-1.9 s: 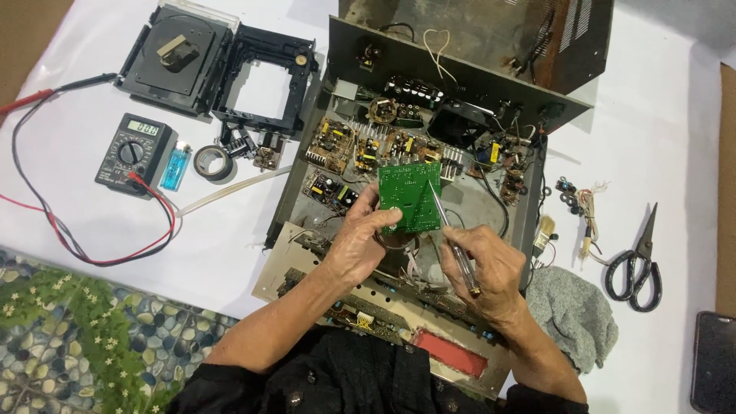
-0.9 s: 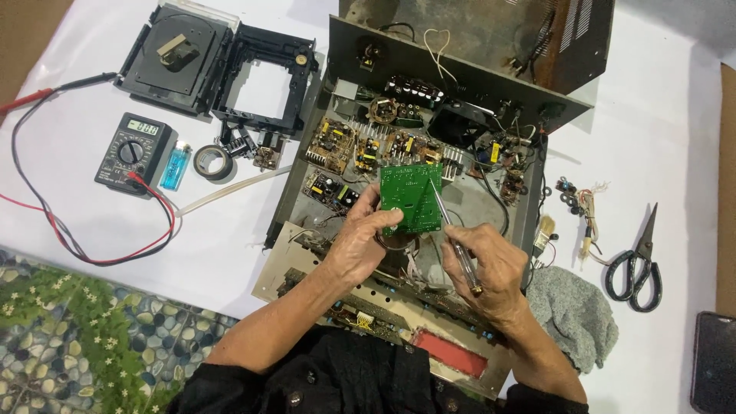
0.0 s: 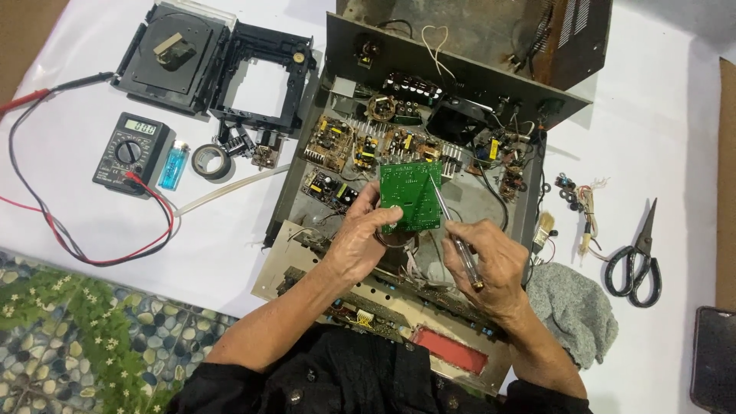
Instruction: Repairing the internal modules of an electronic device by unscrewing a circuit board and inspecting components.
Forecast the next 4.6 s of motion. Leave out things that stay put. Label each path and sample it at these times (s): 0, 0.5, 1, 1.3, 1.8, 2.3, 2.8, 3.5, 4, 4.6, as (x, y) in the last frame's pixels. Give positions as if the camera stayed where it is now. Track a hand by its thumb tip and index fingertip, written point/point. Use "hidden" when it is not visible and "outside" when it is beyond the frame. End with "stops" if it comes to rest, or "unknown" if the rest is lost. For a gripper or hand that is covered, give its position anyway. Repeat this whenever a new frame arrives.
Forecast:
large green circuit board: (411, 197) (412, 193) (417, 170) (433, 148) (443, 155) (441, 153) (473, 139) (543, 166) (522, 184) (561, 205)
clear-handled screwdriver: (454, 233) (467, 233) (498, 239) (499, 237) (520, 237) (577, 262) (502, 153) (596, 189) (574, 210) (627, 236)
left hand: (406, 212)/(397, 188) (404, 209)/(395, 186) (406, 184)/(402, 165) (416, 161)/(413, 145) (430, 166)/(427, 148) (419, 160)/(424, 143) (459, 159)/(454, 142) (456, 155)/(461, 131) (488, 210)/(479, 171) (520, 210)/(522, 171)
right hand: (445, 237)/(448, 225) (452, 236)/(458, 224) (487, 241)/(492, 227) (482, 231)/(485, 223) (505, 226)/(504, 220) (560, 255)/(544, 245) (459, 172)/(493, 133) (541, 188)/(545, 175) (534, 216)/(550, 213) (585, 237)/(581, 220)

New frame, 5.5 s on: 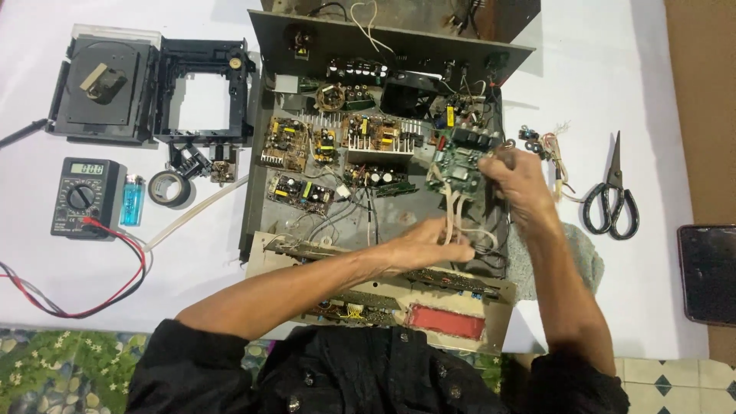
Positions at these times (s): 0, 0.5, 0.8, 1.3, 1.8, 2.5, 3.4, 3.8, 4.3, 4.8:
large green circuit board: (461, 162) (447, 166) (441, 169) (435, 170) (440, 158) (434, 163) (437, 159) (423, 156) (428, 158) (428, 158)
clear-handled screwdriver: (504, 156) (484, 158) (481, 157) (471, 177) (475, 162) (463, 166) (453, 163) (456, 156) (394, 188) (424, 198)
left hand: (478, 259)/(471, 242) (436, 257)/(397, 256) (421, 177)/(410, 136) (411, 164)/(409, 148) (416, 146)/(422, 126) (418, 143)/(411, 135) (411, 143)/(410, 136) (386, 144)/(382, 129) (334, 190)/(330, 182) (322, 164)/(321, 137)
right hand: (477, 158)/(484, 164) (466, 169)/(469, 169) (461, 173)/(463, 174) (448, 184)/(458, 187) (448, 178)/(456, 176) (446, 178)/(456, 180) (442, 172)/(452, 161) (447, 170)/(456, 156) (407, 179)/(405, 175) (419, 181)/(421, 188)

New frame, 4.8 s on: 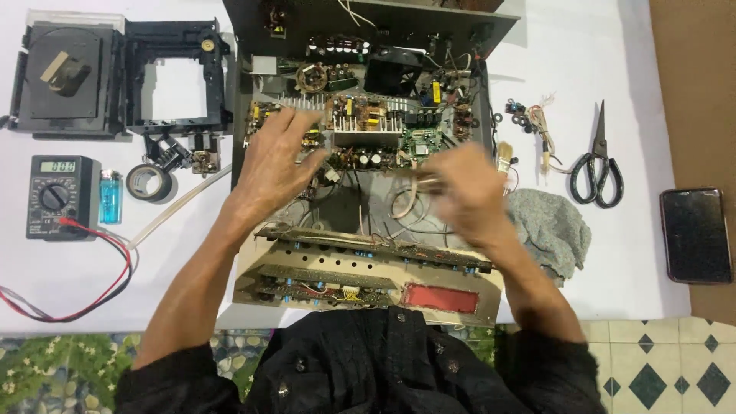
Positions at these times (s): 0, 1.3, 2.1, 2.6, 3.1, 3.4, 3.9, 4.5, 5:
clear-handled screwdriver: (428, 183) (490, 182) (507, 85) (479, 86) (478, 86) (470, 94) (487, 95) (523, 88) (501, 126)
small circuit board with coil: (460, 93) (460, 93) (460, 93) (460, 93) (460, 93) (469, 97) (475, 98) (496, 103) (485, 142)
left hand: (322, 148)/(321, 119) (311, 157)/(311, 149) (304, 148)/(300, 144) (303, 155)/(301, 149) (306, 157)/(306, 153) (304, 157)/(305, 154) (309, 159)/(310, 156) (308, 160)/(309, 156) (344, 186)/(335, 134)
right hand: (422, 165)/(424, 172) (497, 163)/(501, 173) (497, 89)/(497, 89) (456, 102)/(480, 93) (481, 93)/(480, 87) (474, 106)/(488, 94) (483, 110)/(489, 87) (505, 109)/(504, 92) (461, 165)/(472, 123)

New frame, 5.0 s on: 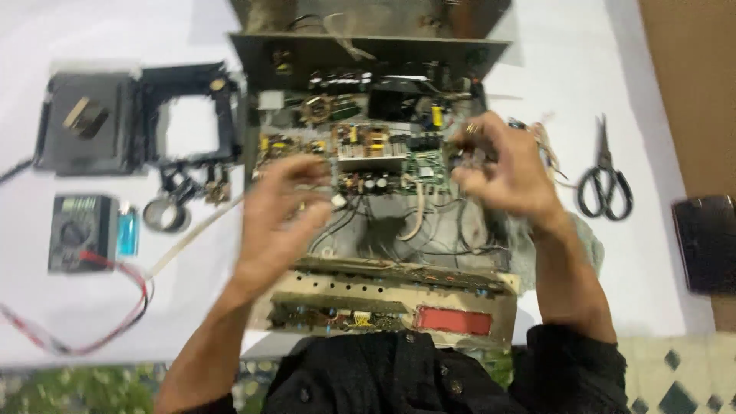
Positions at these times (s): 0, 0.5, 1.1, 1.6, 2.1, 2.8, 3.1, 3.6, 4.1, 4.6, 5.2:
clear-handled screwdriver: (478, 138) (390, 192) (444, 198) (443, 210) (437, 222) (455, 239) (448, 237) (444, 245) (445, 246) (424, 242) (381, 271)
small circuit board with coil: (466, 154) (362, 197) (348, 204) (351, 205) (357, 201) (355, 204) (356, 208) (356, 210) (354, 210) (336, 213) (364, 212)
left hand: (333, 206)/(321, 159) (349, 213)/(352, 183) (330, 217)/(343, 187) (335, 214)/(346, 185) (340, 219)/(350, 182) (350, 220)/(347, 182) (355, 227)/(348, 185) (358, 227)/(349, 186) (355, 225)/(347, 189) (347, 225)/(328, 185) (368, 233)/(353, 192)
right hand: (445, 177)/(451, 138) (365, 212)/(369, 180) (423, 203)/(412, 188) (453, 231)/(440, 208) (435, 242)/(424, 222) (455, 255)/(448, 241) (439, 253)/(440, 240) (443, 265)/(438, 251) (439, 261)/(439, 247) (411, 236)/(402, 222) (381, 262)/(365, 257)

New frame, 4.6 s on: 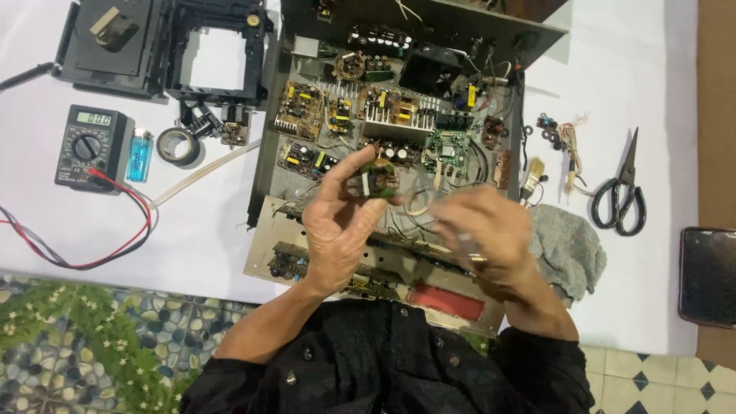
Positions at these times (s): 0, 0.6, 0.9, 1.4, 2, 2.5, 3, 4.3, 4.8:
clear-handled screwdriver: (454, 230) (404, 251) (383, 236) (390, 237) (382, 239) stops
small circuit board with coil: (378, 182) (400, 187) (388, 182) (393, 181) (382, 187) stops
black smartphone: (708, 277) (708, 277) (708, 277) outside (725, 288) outside (605, 244) (599, 235) (604, 242)
left hand: (384, 197)/(374, 150) (400, 209)/(393, 163) (394, 203)/(382, 154) (401, 205)/(392, 155) (385, 207)/(375, 160) (390, 205)/(379, 157) (385, 208)/(376, 161) stops
right hand: (441, 221)/(436, 205) (404, 242)/(388, 233) (634, 197)/(674, 183) (711, 272)/outside outside outside (620, 279)/(627, 252) (568, 248)/(635, 239) (574, 244)/(642, 249)

